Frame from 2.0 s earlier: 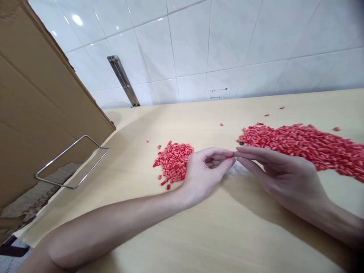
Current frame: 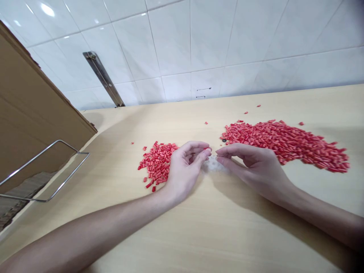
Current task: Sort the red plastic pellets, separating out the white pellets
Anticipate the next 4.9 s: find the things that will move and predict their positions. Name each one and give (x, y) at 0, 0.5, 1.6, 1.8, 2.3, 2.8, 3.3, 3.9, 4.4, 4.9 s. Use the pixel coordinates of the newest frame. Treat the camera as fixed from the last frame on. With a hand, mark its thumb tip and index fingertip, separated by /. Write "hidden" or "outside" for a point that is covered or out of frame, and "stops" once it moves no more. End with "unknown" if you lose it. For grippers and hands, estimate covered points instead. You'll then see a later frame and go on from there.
small red plastic pellet: (210, 150) (212, 151) (217, 153) (217, 154) (217, 153) (219, 153) (219, 156) (219, 155) (217, 151) hidden
left hand: (213, 151)/(211, 147) (213, 150)/(213, 147) (220, 154)/(219, 151) (220, 154)/(220, 154) (220, 153)/(218, 151) (221, 155)/(217, 151) (222, 158)/(221, 156) (221, 157)/(219, 154) (221, 153)/(215, 149) (218, 152)/(205, 141)
right hand: (221, 159)/(218, 156) (222, 157)/(217, 152) (221, 159)/(224, 149) (222, 160)/(224, 149) (224, 159)/(226, 148) (225, 159)/(230, 151) (224, 162)/(236, 157) (223, 159)/(237, 156) (226, 154)/(230, 146) (236, 138)/(243, 136)

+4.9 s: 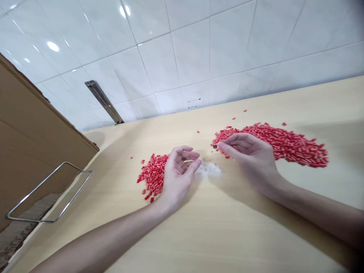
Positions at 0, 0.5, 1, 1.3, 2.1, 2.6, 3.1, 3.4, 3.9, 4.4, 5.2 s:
left hand: (204, 160)/(193, 151) (190, 168)/(188, 166) (184, 165)/(184, 170) (186, 163)/(187, 166) (182, 168)/(182, 168) (186, 161)/(185, 162) (177, 167)/(175, 168) (192, 164)/(191, 164) (205, 161)/(202, 157) stops
right hand: (219, 146)/(226, 143) (208, 167)/(207, 161) (210, 162)/(204, 163) (210, 162)/(206, 162) (209, 157)/(211, 156) (210, 155)/(213, 154) (210, 157)/(213, 155) (209, 160)/(210, 156) (210, 160)/(210, 155) (210, 161)/(209, 158) (210, 165)/(214, 159)

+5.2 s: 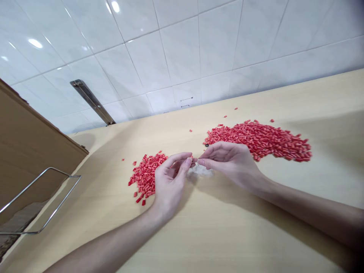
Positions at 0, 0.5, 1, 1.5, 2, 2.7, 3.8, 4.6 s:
left hand: (192, 160)/(192, 156) (193, 159)/(193, 156) (194, 159)/(192, 154) (196, 162)/(196, 157) (199, 162)/(199, 159) (197, 160)/(196, 157) (199, 164)/(198, 162) (196, 162)/(196, 160)
right hand: (200, 164)/(204, 157) (199, 166)/(206, 158) (201, 161)/(206, 154) (201, 165)/(208, 152) (202, 166)/(206, 152) (204, 163)/(206, 149) (202, 169)/(211, 157) (201, 167)/(207, 158)

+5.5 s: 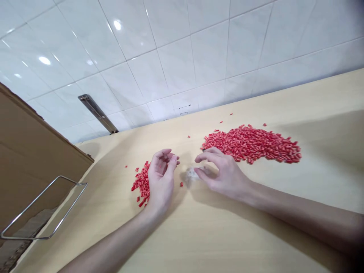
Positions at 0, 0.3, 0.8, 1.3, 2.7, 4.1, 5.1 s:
left hand: (175, 156)/(170, 151) (177, 140)/(181, 134) (202, 138)/(210, 134) (175, 168)/(175, 171) (194, 169)/(189, 166) (188, 165)/(189, 163) (193, 168)/(192, 168)
right hand: (198, 168)/(195, 163) (196, 173)/(190, 173) (197, 170)/(190, 173) (199, 171)/(194, 178) (197, 166)/(198, 164) (194, 172)/(193, 167) (195, 172)/(196, 166)

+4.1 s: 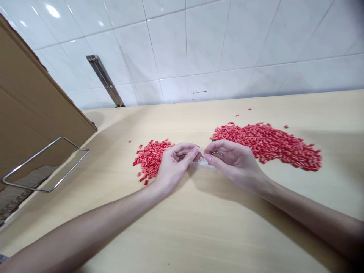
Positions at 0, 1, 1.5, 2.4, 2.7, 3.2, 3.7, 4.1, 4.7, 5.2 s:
left hand: (200, 149)/(200, 149) (205, 154)/(202, 153) (204, 153)/(204, 154) (205, 154)/(206, 157) (204, 153)/(205, 157) (206, 156)/(205, 143) (194, 145)/(198, 137) (166, 138)/(171, 134) (176, 160)/(177, 162) (168, 142)/(173, 143)
right hand: (206, 157)/(205, 153) (207, 158)/(209, 153) (207, 158)/(210, 153) (208, 161)/(211, 154) (206, 159)/(211, 154) (214, 146)/(221, 144) (216, 152)/(213, 148) (204, 163)/(198, 163) (206, 163)/(199, 165) (208, 162)/(200, 167)

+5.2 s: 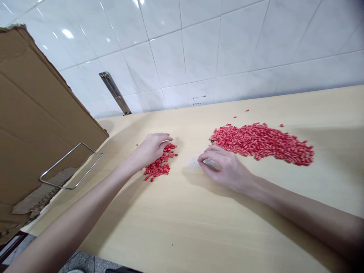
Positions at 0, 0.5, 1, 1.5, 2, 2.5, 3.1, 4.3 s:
left hand: (170, 144)/(175, 145) (174, 151)/(179, 156) (182, 143)/(187, 143) (202, 149)/(202, 146) (200, 148)/(201, 145) (199, 148)/(200, 147) (203, 150)/(204, 146) (203, 150)/(204, 147)
right hand: (205, 160)/(198, 164) (204, 159)/(195, 161) (205, 154)/(202, 157) (208, 150)/(205, 147) (207, 151)/(206, 147) (205, 151)/(205, 148) (206, 148)/(204, 149) (206, 148)/(205, 151)

